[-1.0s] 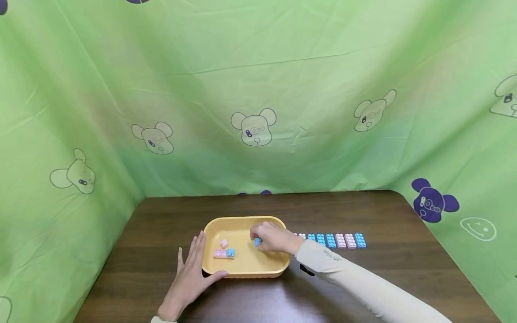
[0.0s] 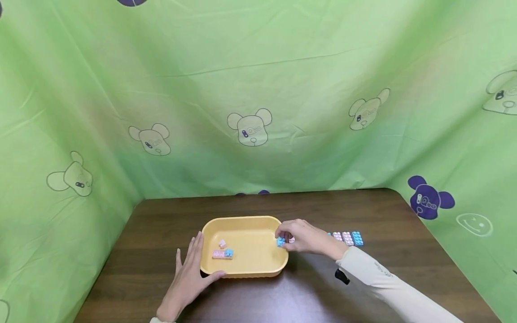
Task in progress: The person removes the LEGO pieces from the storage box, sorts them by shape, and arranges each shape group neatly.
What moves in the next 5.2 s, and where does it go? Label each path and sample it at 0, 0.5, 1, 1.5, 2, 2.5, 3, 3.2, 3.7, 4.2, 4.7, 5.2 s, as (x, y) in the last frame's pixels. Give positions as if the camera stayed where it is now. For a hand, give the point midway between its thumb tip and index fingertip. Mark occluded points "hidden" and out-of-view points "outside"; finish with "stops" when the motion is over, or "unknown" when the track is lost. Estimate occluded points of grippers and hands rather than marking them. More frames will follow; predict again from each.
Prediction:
small blue square LEGO brick: (280, 242) (296, 244) (294, 253) stops
small pink square LEGO brick: (222, 243) (222, 243) (222, 243) (222, 243) (222, 243) (222, 243) (222, 243) (222, 243) (221, 243) (223, 238) (242, 233) (265, 236)
right hand: (293, 242) (309, 244) (306, 253) (305, 252) (304, 242) (277, 228) (245, 235) (236, 240) (236, 244) (237, 239) (255, 234) (277, 236)

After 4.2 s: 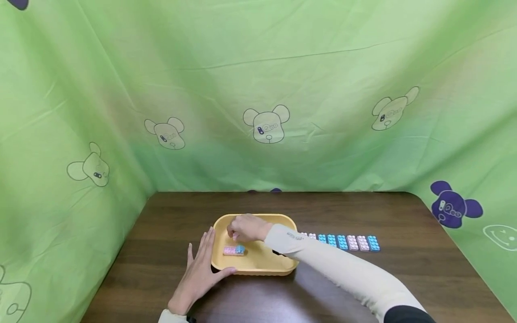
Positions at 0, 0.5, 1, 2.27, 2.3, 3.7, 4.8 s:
small pink square LEGO brick: (235, 236) (254, 232) (278, 236) (314, 250) (315, 251) (316, 256) (316, 256)
right hand: (248, 237) (268, 233) (290, 237) (325, 251) (326, 252) (326, 245) (269, 238)

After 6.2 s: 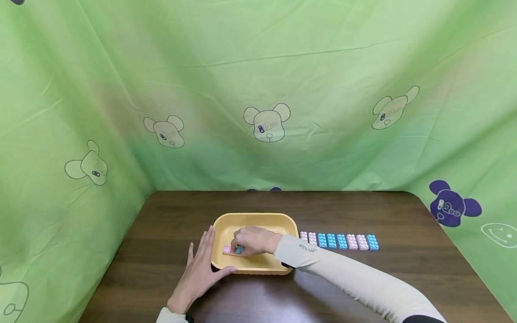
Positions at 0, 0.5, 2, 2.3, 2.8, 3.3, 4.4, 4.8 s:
small blue square LEGO brick: (240, 249) (238, 248) (281, 239) (296, 239) (319, 247) (326, 254) stops
right hand: (250, 254) (252, 253) (291, 242) (307, 241) (328, 250) (336, 255) (331, 240) (304, 229)

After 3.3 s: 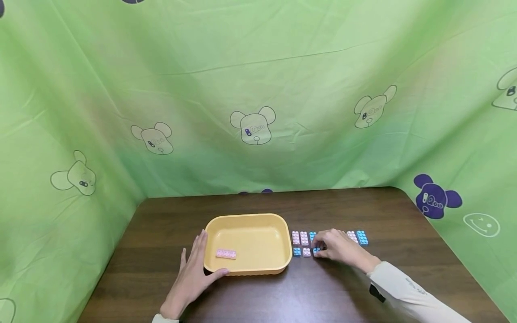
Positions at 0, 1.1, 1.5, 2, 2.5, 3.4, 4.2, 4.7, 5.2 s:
long pink LEGO brick: (225, 254) (225, 254) (225, 254) (225, 254) (225, 254) (224, 253) (232, 244) (255, 238) (285, 239)
right hand: (326, 252) (321, 238) (294, 228) (266, 236) (241, 253) (233, 257) (244, 246) (264, 241) (298, 240)

